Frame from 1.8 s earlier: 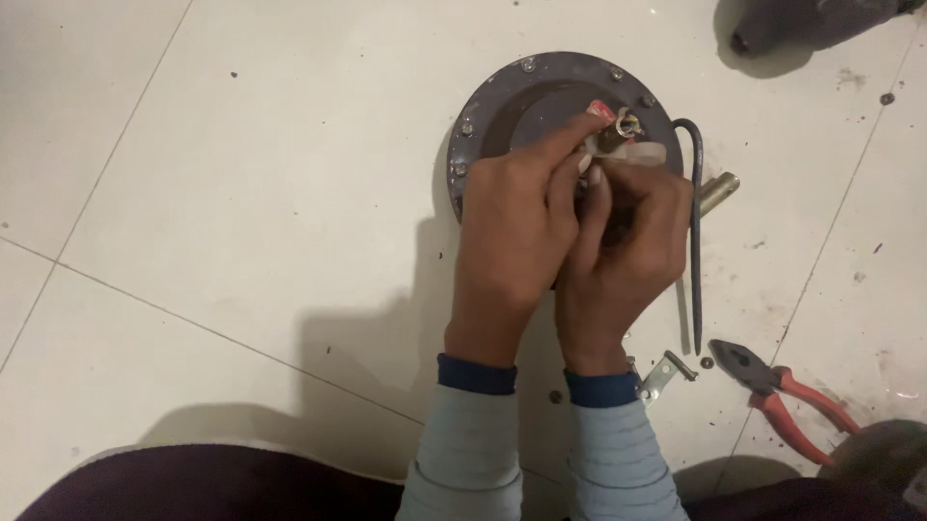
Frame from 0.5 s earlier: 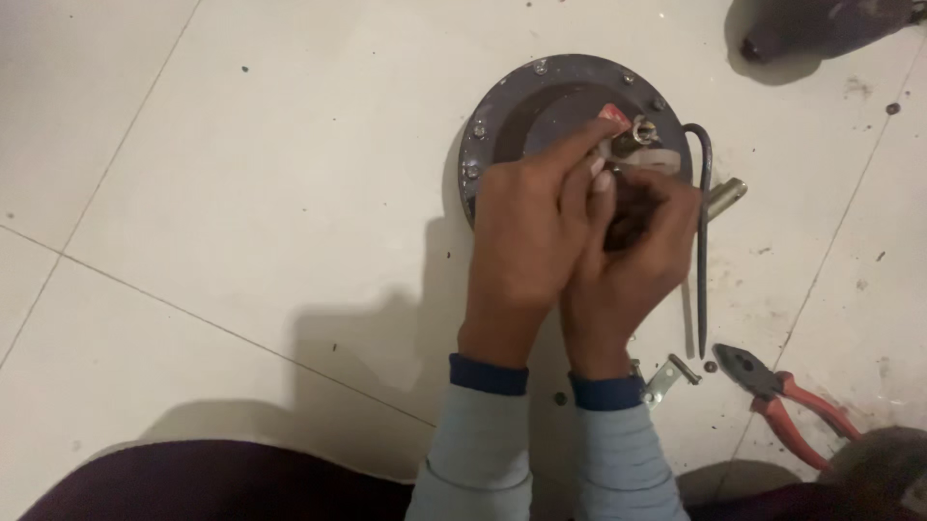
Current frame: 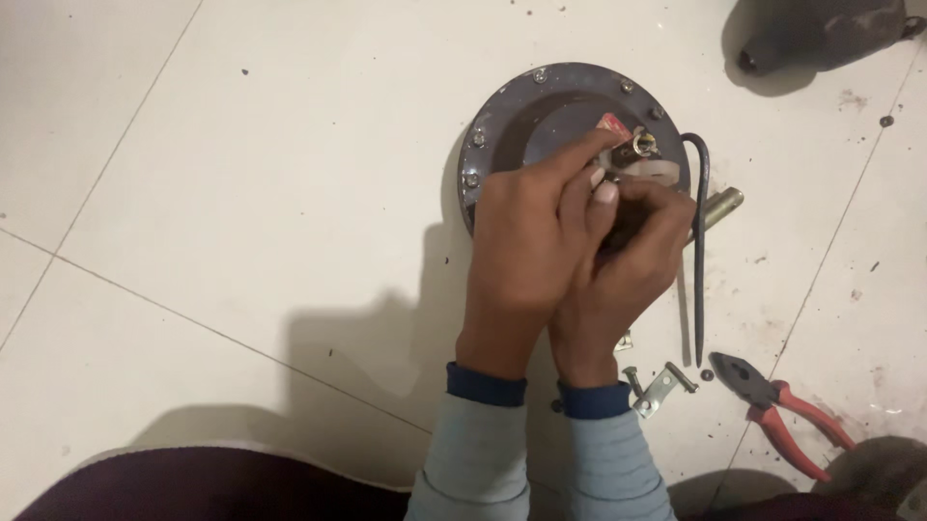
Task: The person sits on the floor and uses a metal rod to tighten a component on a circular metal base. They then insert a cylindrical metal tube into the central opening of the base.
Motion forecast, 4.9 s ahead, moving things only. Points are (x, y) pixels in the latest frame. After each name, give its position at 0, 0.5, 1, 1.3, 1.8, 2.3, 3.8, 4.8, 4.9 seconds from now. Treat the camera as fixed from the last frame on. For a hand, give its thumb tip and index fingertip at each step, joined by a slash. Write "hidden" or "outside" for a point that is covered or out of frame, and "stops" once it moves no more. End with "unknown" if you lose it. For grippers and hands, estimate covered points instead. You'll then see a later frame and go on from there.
dark metal rod with looped handle: (700, 239) (700, 239) (700, 239) (700, 239) (700, 239) (700, 239) (700, 239) (680, 298) (673, 327)
left hand: (598, 167)/(613, 128) (593, 159)/(612, 124) (607, 167)/(609, 128) (600, 168)/(611, 124) (599, 161)/(610, 125) (600, 168)/(613, 131) (601, 170)/(606, 132) (663, 188)/(649, 167) (646, 196)/(630, 177)
right hand: (608, 180)/(619, 192) (621, 170)/(625, 192) (620, 170)/(620, 194) (601, 173)/(621, 184) (603, 176)/(622, 189) (617, 174)/(627, 188) (610, 175)/(617, 187) (740, 302)/(721, 264) (752, 320)/(742, 273)

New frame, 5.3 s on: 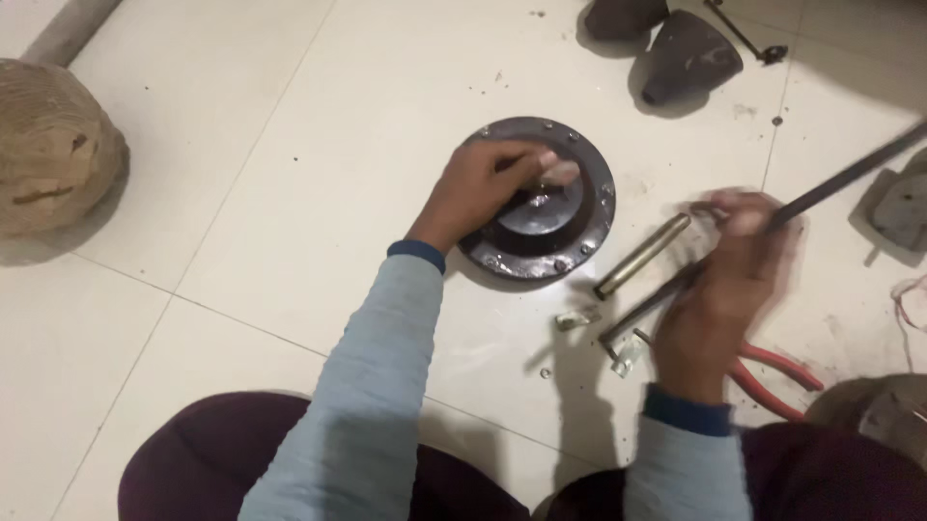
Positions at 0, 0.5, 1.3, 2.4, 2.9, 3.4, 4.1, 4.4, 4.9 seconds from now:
dark metal rod with looped handle: (768, 224) (606, 273) (566, 293) (623, 220) (634, 175) (639, 170) (627, 193) (635, 159) (626, 184)
left hand: (549, 159)/(546, 159) (550, 151)/(547, 154) (553, 145)/(549, 145) (528, 111)/(525, 112) (508, 96)/(503, 99) (524, 92)/(514, 102) stops
right hand: (737, 215)/(685, 247) (601, 278)/(576, 279) (567, 298)/(546, 291) (619, 222)/(626, 217) (628, 178)/(643, 177) (637, 172)/(647, 172) (607, 194)/(620, 189) (618, 160)/(630, 164) (608, 152)/(615, 166)

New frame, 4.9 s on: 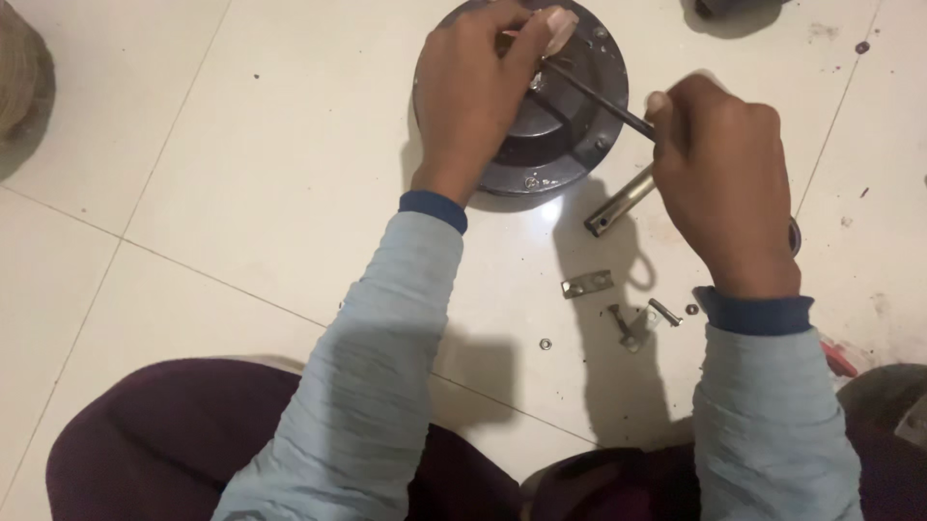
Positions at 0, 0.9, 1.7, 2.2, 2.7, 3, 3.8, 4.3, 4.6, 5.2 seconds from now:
dark metal rod with looped handle: (666, 142) (650, 141) (610, 179) (604, 193) (638, 179) (618, 189) (602, 179) (598, 178) (590, 173) (585, 175)
left hand: (553, 17)/(531, 23) (551, 14)/(531, 28) (556, 21)/(539, 30) (545, 77)/(538, 11) (532, 107)/outside (530, 104)/(535, 39) (529, 100)/(527, 40) stops
right hand: (646, 97)/(652, 115) (628, 131)/(638, 135) (596, 167)/(569, 181) (600, 177)/(585, 175) (607, 187)/(612, 220) (606, 166)/(596, 185) (587, 149)/(577, 178) (584, 150)/(572, 184) (578, 152)/(574, 172) (573, 151)/(565, 167)

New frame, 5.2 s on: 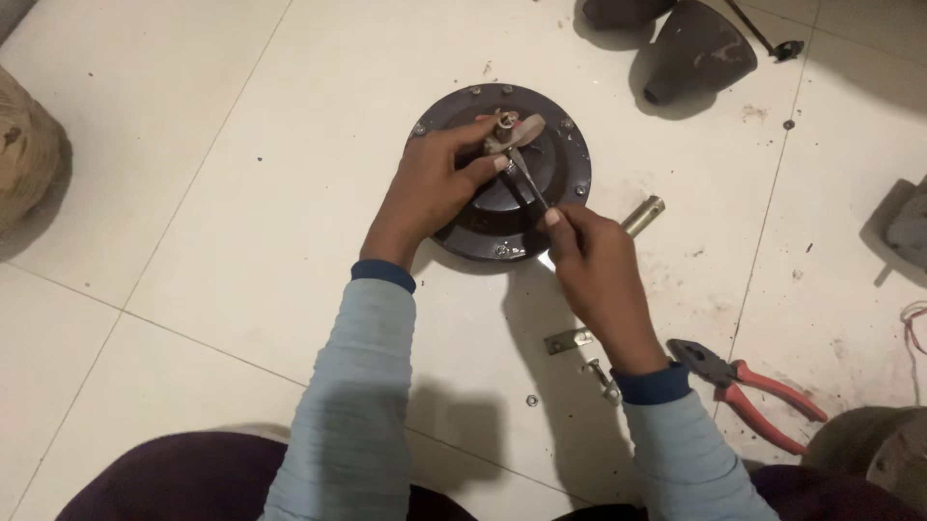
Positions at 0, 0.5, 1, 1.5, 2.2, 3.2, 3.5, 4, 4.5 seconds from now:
dark metal rod with looped handle: (562, 233) (557, 228) (558, 228) (561, 252) (598, 273) (580, 248) (590, 243) (640, 211) (753, 221)
left hand: (503, 162)/(503, 122) (501, 164)/(494, 116) (504, 163)/(505, 113) (504, 165)/(509, 111) (518, 165)/(506, 113) (512, 172)/(515, 132) (515, 173)/(515, 129) stops
right hand: (549, 212)/(543, 225) (547, 207)/(555, 227) (551, 206)/(553, 236) (561, 204)/(556, 241) (608, 218)/(601, 231) (558, 237)/(554, 222) (574, 229)/(563, 228) (615, 203)/(622, 235) (654, 210)/(637, 234)

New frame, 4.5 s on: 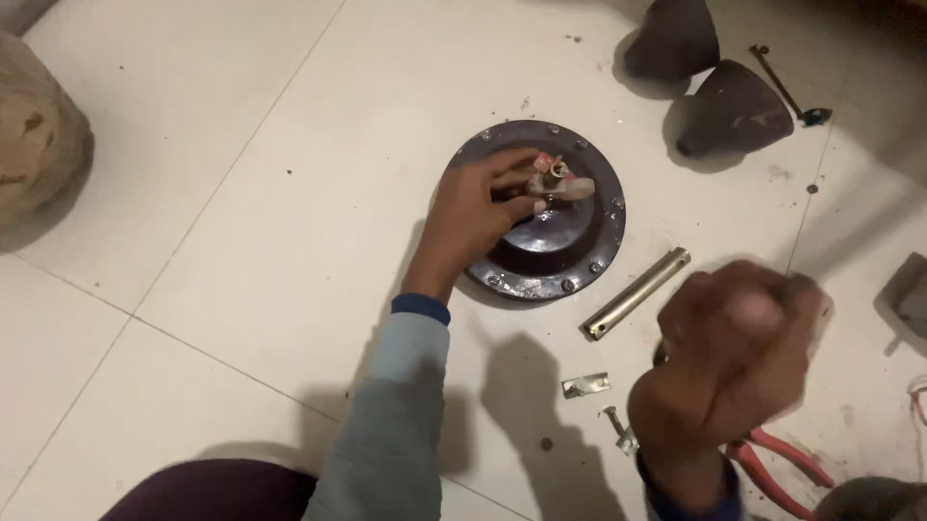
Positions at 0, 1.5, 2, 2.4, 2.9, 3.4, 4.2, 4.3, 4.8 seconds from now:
dark metal rod with looped handle: (789, 282) (630, 251) (751, 218) (830, 316) (616, 308) (617, 319) (637, 324) (599, 343) (595, 339)
left hand: (541, 208)/(537, 152) (543, 207)/(535, 145) (541, 208)/(535, 147) (479, 181)/(484, 142) (492, 178)/(465, 150) (500, 212)/(467, 159) (538, 308)/(526, 230) (542, 311)/(525, 230) (547, 268)/(520, 225)
right hand: (691, 261)/(667, 281) (613, 261)/(604, 268) (723, 244)/(700, 260) (795, 318)/(763, 324) (622, 317)/(604, 337) (609, 318)/(594, 340) (618, 328)/(600, 336) (598, 336)/(585, 347) (588, 338)/(585, 345)

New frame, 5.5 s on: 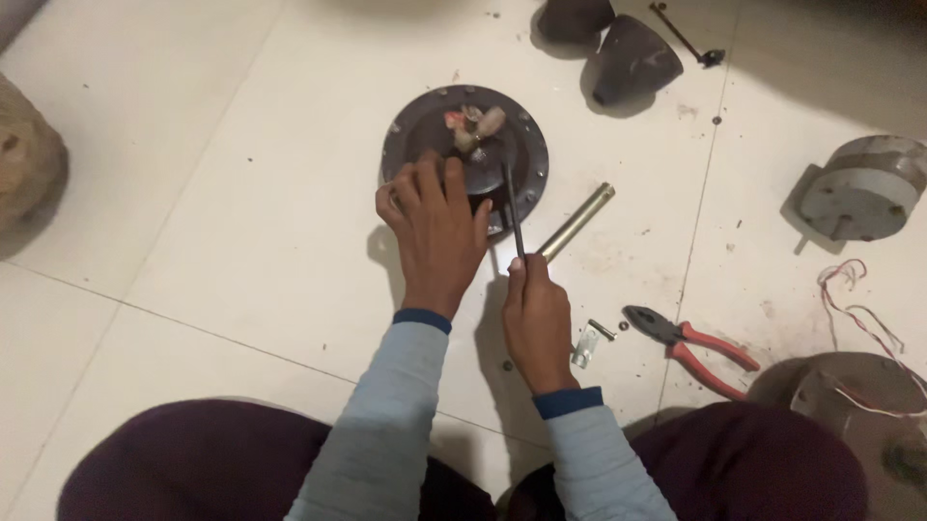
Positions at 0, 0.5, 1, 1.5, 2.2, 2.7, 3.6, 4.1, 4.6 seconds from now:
left hand: (485, 207)/(452, 163) (487, 211)/(453, 172) (489, 207)/(450, 165) (490, 197)/(450, 160) (510, 175)/(459, 141) (494, 183)/(453, 153) (495, 181)/(456, 150) (494, 172)/(448, 124) (489, 174)/(450, 138)

